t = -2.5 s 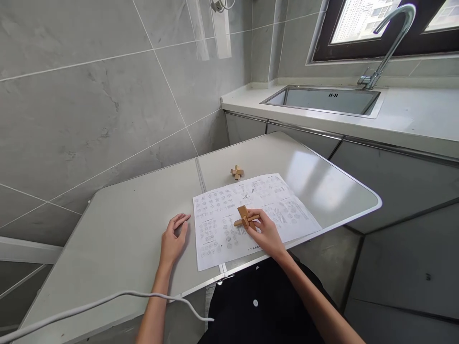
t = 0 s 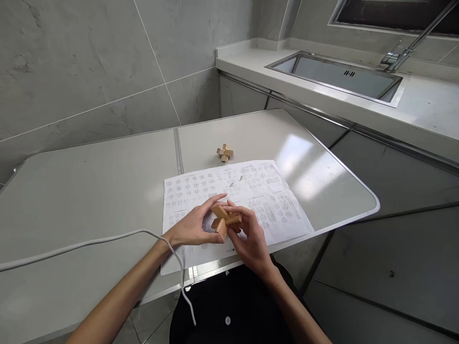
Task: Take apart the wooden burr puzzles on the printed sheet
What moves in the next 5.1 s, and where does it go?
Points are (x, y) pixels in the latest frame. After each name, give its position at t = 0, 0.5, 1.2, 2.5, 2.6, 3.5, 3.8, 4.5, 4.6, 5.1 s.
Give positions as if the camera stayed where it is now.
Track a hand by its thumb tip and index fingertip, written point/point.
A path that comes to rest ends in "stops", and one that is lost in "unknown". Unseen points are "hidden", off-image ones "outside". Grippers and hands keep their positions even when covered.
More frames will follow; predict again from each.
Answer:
flat-slat wooden burr puzzle: (224, 221) (218, 215) (218, 216) (218, 220) (218, 220) (216, 225) (210, 219) (211, 214) stops
left hand: (227, 242)/(229, 195) (221, 246)/(224, 198) (221, 244)/(225, 198) (225, 248)/(218, 200) (226, 246)/(218, 199) (226, 244)/(221, 209) (220, 244)/(206, 197) (208, 226)/(216, 199) (208, 222)/(217, 204) (200, 209)/(213, 209)
right hand: (228, 228)/(229, 213) (230, 222)/(227, 217) (230, 223)/(229, 224) (231, 224)/(229, 220) (234, 223)/(231, 218) (231, 223)/(240, 239) (236, 220)/(240, 234) (230, 222)/(232, 214) (228, 223)/(229, 216) (228, 223)/(227, 216)

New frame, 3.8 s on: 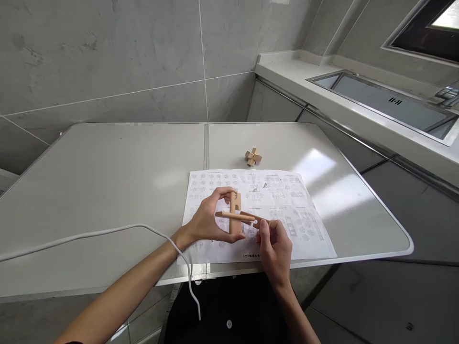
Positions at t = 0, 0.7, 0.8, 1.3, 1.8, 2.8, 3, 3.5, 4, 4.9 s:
flat-slat wooden burr puzzle: (236, 215) (237, 210) (239, 213) (240, 210) (244, 222) (241, 222) (241, 222) (242, 219) (240, 219) (229, 210)
left hand: (244, 241)/(237, 192) (238, 221)/(244, 196) (239, 217)/(245, 201) (235, 202)/(242, 206) (245, 221)/(249, 218) (244, 218)/(246, 220) (245, 214)/(244, 218) (242, 219)/(245, 217) (240, 219)/(242, 217) (232, 207)/(237, 202)
right hand: (263, 222)/(262, 237) (253, 222)/(255, 215) (251, 223)/(252, 216) (250, 223)/(249, 216) (252, 227)/(257, 208) (254, 228)/(248, 214) (253, 228)/(248, 216) (253, 226)/(247, 215) (253, 226)/(248, 216) (254, 223)/(248, 216)

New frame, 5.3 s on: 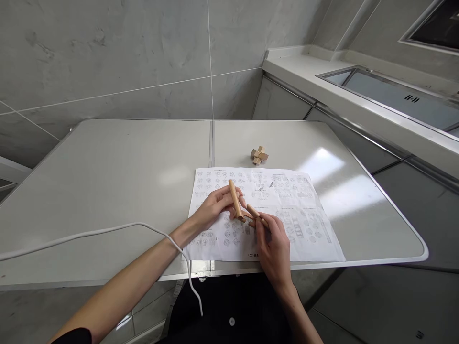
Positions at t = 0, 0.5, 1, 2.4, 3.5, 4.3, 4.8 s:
flat-slat wooden burr puzzle: (235, 200) (230, 192) (234, 194) (241, 202) (240, 198) (246, 207) (247, 208)
notched flat wooden slat: (254, 213) (255, 214) (254, 214) (256, 212) (249, 219) stops
left hand: (239, 193)/(242, 198) (234, 187)/(237, 187) (237, 188)/(241, 181) (241, 200)/(244, 198) (242, 204)/(245, 196) (249, 211)/(254, 204) (249, 210)/(253, 203)

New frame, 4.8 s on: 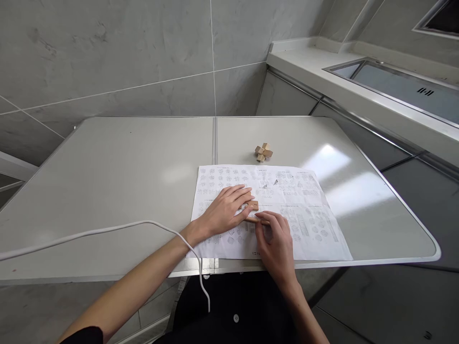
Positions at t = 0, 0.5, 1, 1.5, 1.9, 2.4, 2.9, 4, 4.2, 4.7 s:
flat-slat wooden burr puzzle: (251, 205) (251, 207) (250, 207) (251, 212) (248, 198) (243, 173) (244, 157) (239, 167) (227, 175) (212, 180)
left hand: (253, 207)/(257, 201) (251, 204)/(256, 198) (257, 217)/(259, 200) (259, 232)/(271, 210) (251, 208)/(253, 188) (242, 178)/(241, 160) (243, 160)/(246, 148) (240, 174)/(239, 158) (229, 182)/(230, 166) (210, 172)/(206, 152)
right hand: (260, 223)/(255, 216) (262, 222)/(257, 213) (262, 222)/(255, 216) (273, 220)/(268, 207) (270, 219)/(267, 205) (271, 218)/(269, 204) (270, 218)/(268, 203) (270, 218)/(266, 206) stops

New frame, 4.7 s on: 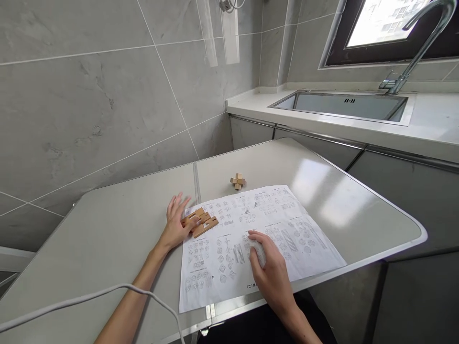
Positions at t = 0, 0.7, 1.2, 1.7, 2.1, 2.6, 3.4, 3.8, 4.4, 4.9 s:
chunky wooden block burr puzzle: (237, 182) (237, 182) (237, 182) (237, 182) (237, 182) (235, 186) (238, 184) (231, 209) (224, 236) (225, 236)
left hand: (197, 216)/(191, 198) (175, 193)/(160, 188) stops
right hand: (254, 248)/(247, 238) (253, 249)/(246, 241) (253, 249)/(247, 239) (252, 232)/(253, 206) (238, 188)/(226, 174) (240, 196)/(230, 190) (255, 185)/(235, 186) (245, 202)/(227, 207) (234, 233)/(230, 238) (229, 236)/(233, 231)

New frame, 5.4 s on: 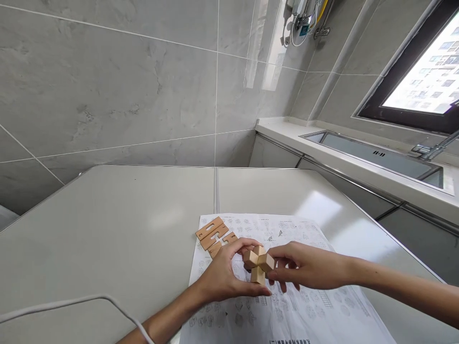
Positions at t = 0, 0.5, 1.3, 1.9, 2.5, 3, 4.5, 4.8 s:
chunky wooden block burr puzzle: (258, 264) (253, 257) (251, 259) (250, 258) (255, 266) (249, 256) (261, 254) (263, 252)
notched wooden block piece: hidden hidden hidden hidden hidden (278, 257) (289, 239) (289, 239)
left hand: (273, 300)/(262, 249) (264, 283)/(258, 244) (271, 291)/(257, 245) (270, 281)/(257, 244) (259, 258)/(258, 261) (253, 247)/(251, 250) (267, 256)/(262, 249) (266, 254)/(266, 249)
right hand: (264, 278)/(275, 284) (263, 266)/(270, 269) (260, 271)/(263, 271) (258, 275)/(256, 253) (259, 293)/(256, 272) (279, 274)/(277, 255) (278, 263)/(271, 261) (279, 261)/(269, 255)

